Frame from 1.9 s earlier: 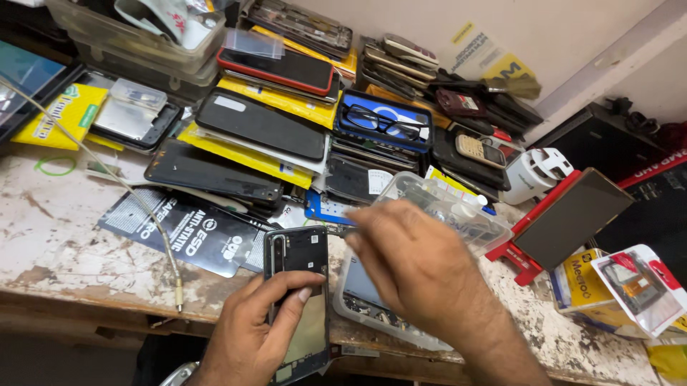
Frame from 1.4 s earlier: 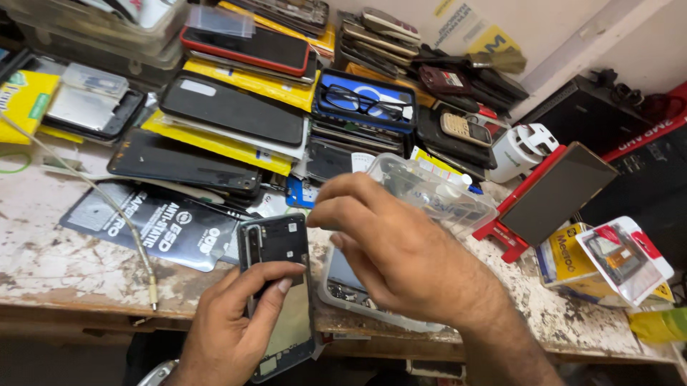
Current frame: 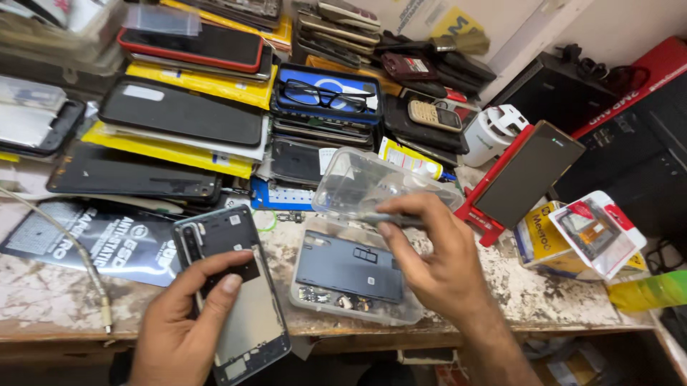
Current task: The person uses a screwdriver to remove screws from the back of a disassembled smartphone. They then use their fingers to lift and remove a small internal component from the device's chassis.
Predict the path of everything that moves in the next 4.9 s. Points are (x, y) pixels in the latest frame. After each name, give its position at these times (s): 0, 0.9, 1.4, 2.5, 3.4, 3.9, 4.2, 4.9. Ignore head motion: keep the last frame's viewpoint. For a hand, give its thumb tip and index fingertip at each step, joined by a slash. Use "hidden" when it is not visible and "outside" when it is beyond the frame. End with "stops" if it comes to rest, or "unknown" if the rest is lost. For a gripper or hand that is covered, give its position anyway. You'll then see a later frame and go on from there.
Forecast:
opened smartphone without back cover: (232, 294) (238, 292) (237, 295) (227, 295) (214, 295) (215, 297) (217, 299) (158, 308)
silver precision screwdriver: (389, 219) (414, 243) (416, 249) (454, 245) hidden hidden hidden hidden
small black SIM tray: (365, 255) (365, 255) (365, 255) (365, 255) (346, 251) (345, 265) (347, 267) (351, 263)
left hand: (235, 283)/(246, 259) (253, 284)/(257, 264) (255, 286)/(257, 264) (245, 289)/(247, 267) (233, 291)/(233, 269) (235, 291)/(236, 270) (237, 293)/(238, 271) (149, 279)/(140, 209)
right hand: (382, 227)/(385, 209) (399, 245)/(409, 233) (400, 248)/(407, 241) (471, 217)/(460, 194) (350, 261)/(354, 244) (351, 276)/(359, 260) (353, 279)/(360, 267) (357, 274)/(361, 258)

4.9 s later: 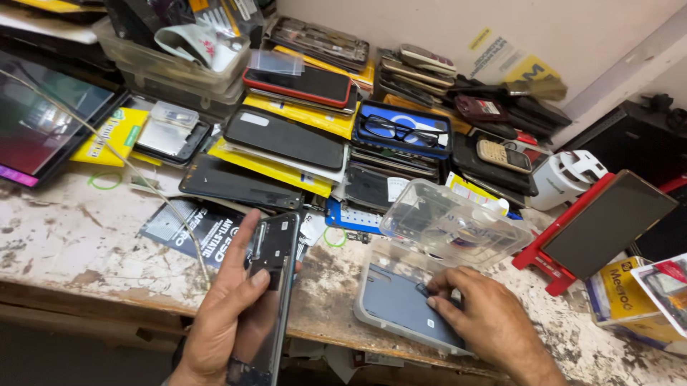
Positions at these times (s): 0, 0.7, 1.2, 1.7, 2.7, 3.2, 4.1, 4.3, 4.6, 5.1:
opened smartphone without back cover: (263, 300) (306, 334) (313, 327) (303, 314) (278, 304) (285, 306) (281, 305) (283, 305) (282, 307) (272, 310)
small black SIM tray: (424, 289) (374, 290) (370, 288) (388, 261) (344, 246) (349, 246) (346, 247) (346, 248) hidden hidden
left hand: (264, 273)/(255, 214) (310, 324)/(291, 242) (318, 319)/(302, 234) (311, 295)/(288, 223) (283, 271)/(291, 227) (293, 273)/(295, 224) (290, 275)/(293, 226) (292, 274)/(293, 221) (292, 276)/(292, 226) (278, 280)/(291, 227)
right hand: (429, 301)/(433, 286) (387, 299)/(388, 290) (380, 293)/(380, 288) (400, 269)/(406, 262) (367, 266)/(357, 249) (368, 270)/(357, 254) (368, 268)/(358, 255) (368, 270)/(357, 255) (351, 266)/(338, 253) (338, 286)/(312, 242)

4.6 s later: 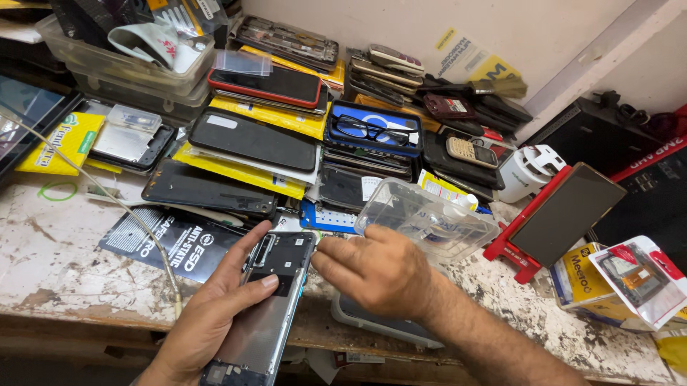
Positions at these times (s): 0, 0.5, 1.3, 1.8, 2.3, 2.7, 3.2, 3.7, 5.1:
opened smartphone without back cover: (262, 310) (252, 314) (295, 301) (303, 289) (304, 286) (309, 286) (310, 283) (307, 286) (411, 354)
blue-grey phone back cover: (363, 311) (363, 311) (363, 311) (385, 293) (399, 271) (389, 288) (387, 287) (406, 282) (405, 305)
left hand: (271, 278)/(269, 229) (257, 284)/(268, 231) (301, 280)/(289, 219) (306, 274)/(293, 213) (307, 275)/(290, 212) (309, 276)/(294, 211) (313, 272)/(297, 207) (309, 277)/(294, 211) (436, 367)/(482, 317)
right hand: (328, 266)/(315, 254) (316, 286)/(289, 244) (434, 294)/(430, 282) (417, 275)/(423, 269) (444, 260)/(447, 258) (422, 269)/(426, 263) (413, 274)/(421, 271) (461, 268)/(452, 273) (475, 282)/(476, 288)

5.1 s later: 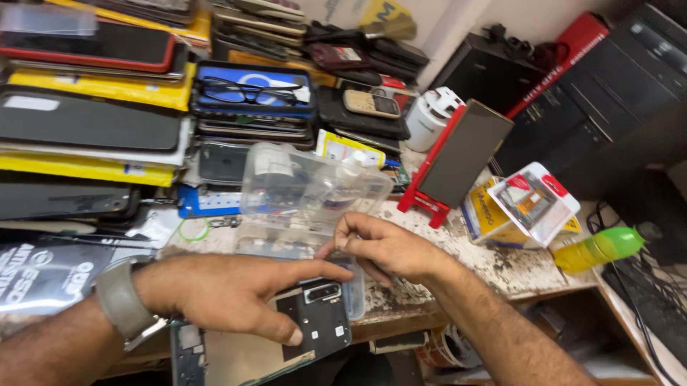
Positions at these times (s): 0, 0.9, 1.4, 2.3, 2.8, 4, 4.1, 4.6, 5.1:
opened smartphone without back cover: (263, 335) (214, 313) (176, 291) (208, 280) (193, 298) (182, 298) (179, 299) (158, 296) (137, 307)
silver precision screwdriver: hidden hidden (471, 245) (454, 228) (284, 266) (266, 248) (240, 232) (152, 217) (79, 216)
left hand: (288, 342)/(345, 276) (234, 327)/(226, 230) (180, 282)/(156, 209) (218, 276)/(202, 222) (210, 279)/(218, 264) (188, 281)/(195, 235) (185, 286)/(198, 243) (161, 289)/(180, 245) (138, 299)/(162, 252)
right hand: (345, 240)/(349, 245) (435, 245)/(425, 244) (493, 215)/(477, 208) (442, 229)/(462, 212) (284, 277)/(301, 263) (260, 261)/(275, 242) (241, 247)/(253, 227) (160, 233)/(153, 209) (101, 239)/(89, 198)

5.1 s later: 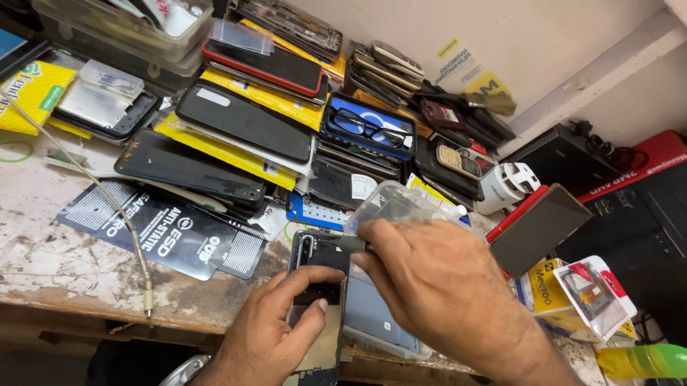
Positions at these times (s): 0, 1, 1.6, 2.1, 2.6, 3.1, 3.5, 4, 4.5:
opened smartphone without back cover: (315, 311) (317, 316) (319, 315) (328, 322) (330, 326) (331, 308) (336, 309) stops
silver precision screwdriver: (354, 244) hidden hidden hidden (382, 249) (462, 300) (459, 302) (466, 296) (414, 297)
left hand: (321, 306)/(335, 271) (326, 309)/(338, 281) (328, 309)/(338, 281) (333, 313)/(344, 285) (336, 314)/(345, 288) (338, 300)/(344, 275) (343, 302)/(348, 276) (350, 299)/(356, 279) (355, 299)/(364, 284)
right hand: (364, 265)/(366, 234) (354, 253)/(350, 227) (350, 255)/(339, 227) (357, 254)/(362, 229) (383, 268)/(384, 240) (454, 305)/(465, 293) (449, 307)/(458, 295) (463, 300)/(479, 290) (418, 300)/(434, 288)

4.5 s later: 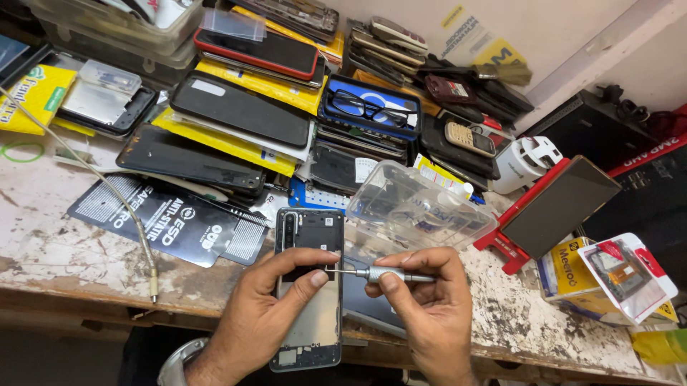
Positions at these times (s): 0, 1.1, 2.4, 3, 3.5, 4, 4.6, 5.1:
opened smartphone without back cover: (308, 289) (306, 284) (217, 245) (222, 258) (227, 259) (230, 264) (252, 276) (268, 284)
silver precision screwdriver: (386, 274) (388, 278) (392, 304) (336, 314) (332, 316) (329, 315) (353, 326) (366, 329)
left hand: (322, 277)/(334, 262) (319, 269)/(328, 261) (190, 223)/(251, 186) (202, 239)/(256, 197) (214, 244)/(262, 198) (221, 250)/(267, 206) (244, 264)/(292, 217) (255, 273)/(299, 223)
right hand: (390, 277)/(407, 265) (382, 285)/(411, 271) (390, 309)/(416, 299) (335, 324)/(358, 318) (330, 333)/(350, 325) (323, 317)/(336, 299) (363, 342)/(362, 328) (372, 328)/(375, 305)

